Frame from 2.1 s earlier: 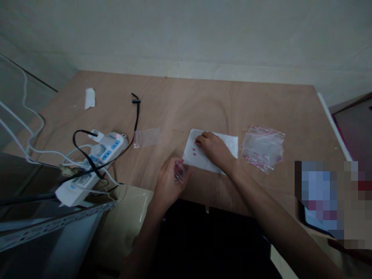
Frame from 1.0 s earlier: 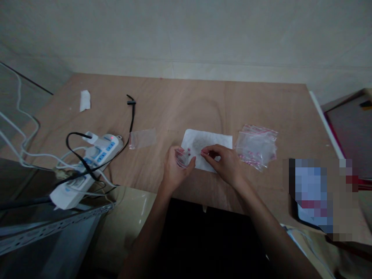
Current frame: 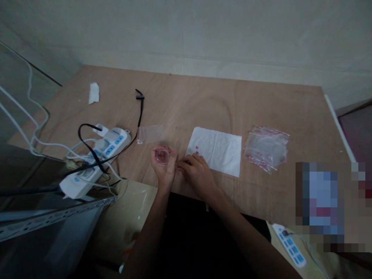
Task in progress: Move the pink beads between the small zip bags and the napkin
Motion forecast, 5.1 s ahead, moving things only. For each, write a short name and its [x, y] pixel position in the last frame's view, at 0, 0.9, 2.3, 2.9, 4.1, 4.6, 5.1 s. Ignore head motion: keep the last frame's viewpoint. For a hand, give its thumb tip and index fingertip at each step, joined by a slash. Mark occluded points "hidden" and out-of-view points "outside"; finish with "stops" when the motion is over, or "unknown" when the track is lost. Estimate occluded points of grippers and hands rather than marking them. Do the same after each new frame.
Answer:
small clear zip bag: [162, 156] [206, 167] [227, 178] [224, 181] hidden hidden hidden
small clear zip bag: [151, 134] [151, 134] [151, 134] [151, 134] [185, 150] [195, 173] [181, 178]
left hand: [174, 150]/[164, 152] [186, 166]/[201, 155] [226, 173]/[227, 176] [225, 177]/[230, 179] [175, 154]/[178, 152] [210, 197]/[200, 159] [196, 178]/[187, 167]
right hand: [178, 170]/[175, 168] [205, 176]/[205, 168] [235, 173]/[228, 177] [231, 175]/[223, 174] [222, 138]/[218, 134] [207, 176]/[194, 178] [208, 146]/[204, 147]

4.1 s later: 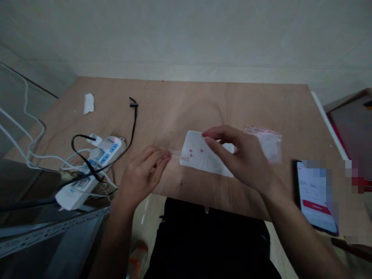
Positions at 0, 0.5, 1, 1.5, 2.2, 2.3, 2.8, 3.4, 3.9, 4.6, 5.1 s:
small clear zip bag: [176, 155] [186, 177] [174, 183] [172, 182] [172, 179] [179, 174] [220, 171] [227, 171] [221, 171] [217, 176] [219, 180]
pink beads: [194, 152] [194, 152] [194, 152] [190, 151] [190, 155] [188, 158] [215, 163] hidden hidden hidden hidden
left hand: [166, 159]/[170, 157] [202, 200]/[190, 163] [189, 182]/[180, 171] [184, 179]/[175, 171] [186, 177]/[176, 167] [191, 177]/[180, 164] [238, 176]/[221, 156] [222, 165]/[221, 170] [216, 166]/[214, 168] [216, 173]/[215, 175] [219, 175]/[220, 180]
right hand: [208, 142]/[205, 138] [198, 179]/[186, 182] [202, 149]/[197, 150] [190, 151]/[187, 151] [191, 156]/[188, 159] [188, 161]/[185, 161] [220, 167]/[210, 163] [236, 171]/[240, 166] [228, 170]/[228, 169] [219, 173]/[217, 175] [223, 176]/[220, 179]

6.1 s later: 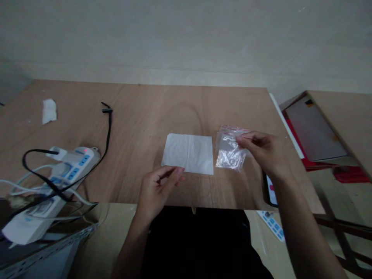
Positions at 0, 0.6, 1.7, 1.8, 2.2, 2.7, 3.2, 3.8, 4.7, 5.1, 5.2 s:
pile of small zip bags: [231, 138] [236, 142] [132, 150] [131, 149] [140, 146] [134, 146] stops
small clear zip bag: hidden hidden hidden hidden hidden [156, 165] [162, 170] [181, 174] [204, 180] [197, 167] [193, 170]
left hand: [183, 170]/[185, 173] [180, 171]/[184, 176] [107, 176]/[104, 175] [120, 164]/[108, 160] [141, 150]/[124, 141] [154, 158]/[147, 152] [166, 164]/[170, 161] [184, 175]/[187, 177] [194, 173]/[192, 189] [186, 154]/[196, 159] [192, 151]/[199, 160]
right hand: [232, 140]/[233, 142] [235, 133]/[237, 132] [135, 142]/[147, 124] [147, 139]/[154, 124] [175, 144]/[170, 139] [162, 156]/[158, 156] [171, 170]/[163, 162] [191, 174]/[185, 173] [209, 202]/[196, 168] [198, 173]/[192, 167] [197, 164]/[200, 171]

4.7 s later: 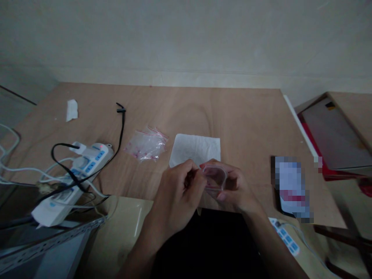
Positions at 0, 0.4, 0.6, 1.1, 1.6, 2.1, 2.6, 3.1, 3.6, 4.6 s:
small clear zip bag: [213, 179] [206, 166] [203, 168] [229, 144] [232, 144] [236, 142] [237, 143] [242, 148] stops
small clear zip bag: hidden hidden hidden hidden hidden hidden [154, 142] [189, 165] [206, 167] [204, 168]
left hand: [203, 172]/[201, 188] [195, 154]/[205, 159] [201, 151]/[208, 161] [199, 143]/[202, 154] [201, 144]/[200, 146] [174, 142]/[166, 138] [160, 146]/[148, 140] [199, 166]/[190, 157] [208, 158]/[207, 157] [206, 163]/[205, 165]
right hand: [217, 201]/[205, 168] [206, 173]/[200, 166] [205, 164]/[208, 172] [214, 157]/[209, 136] [231, 145]/[237, 135] [233, 145]/[244, 132] [237, 146]/[243, 133] [194, 159]/[195, 160] [209, 164]/[202, 162] [207, 171]/[198, 163]

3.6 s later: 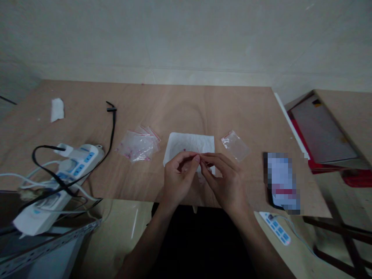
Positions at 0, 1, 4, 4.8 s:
left hand: [201, 157]/[201, 156] [200, 161]/[199, 163] unknown

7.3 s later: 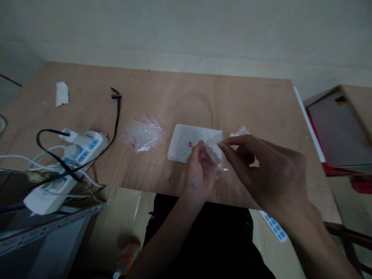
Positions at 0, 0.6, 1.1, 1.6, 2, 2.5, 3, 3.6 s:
small clear zip bag: [216, 154] [255, 140] [247, 146] stops
small clear zip bag: hidden hidden hidden hidden [151, 129] [159, 146] [198, 149] [198, 150]
left hand: [202, 142]/[205, 145] [196, 132]/[197, 145] [204, 134]/[201, 137] [170, 167]/[171, 165] [165, 170]/[166, 168] [162, 150]/[163, 153] [202, 154]/[200, 158] [199, 151]/[200, 154]
right hand: [225, 145]/[225, 147] [269, 136]/[272, 134] [247, 149]/[259, 140] [157, 130]/[155, 127] [151, 133]/[152, 127] [166, 161]/[163, 160] [204, 165]/[194, 156] [205, 167]/[199, 155]

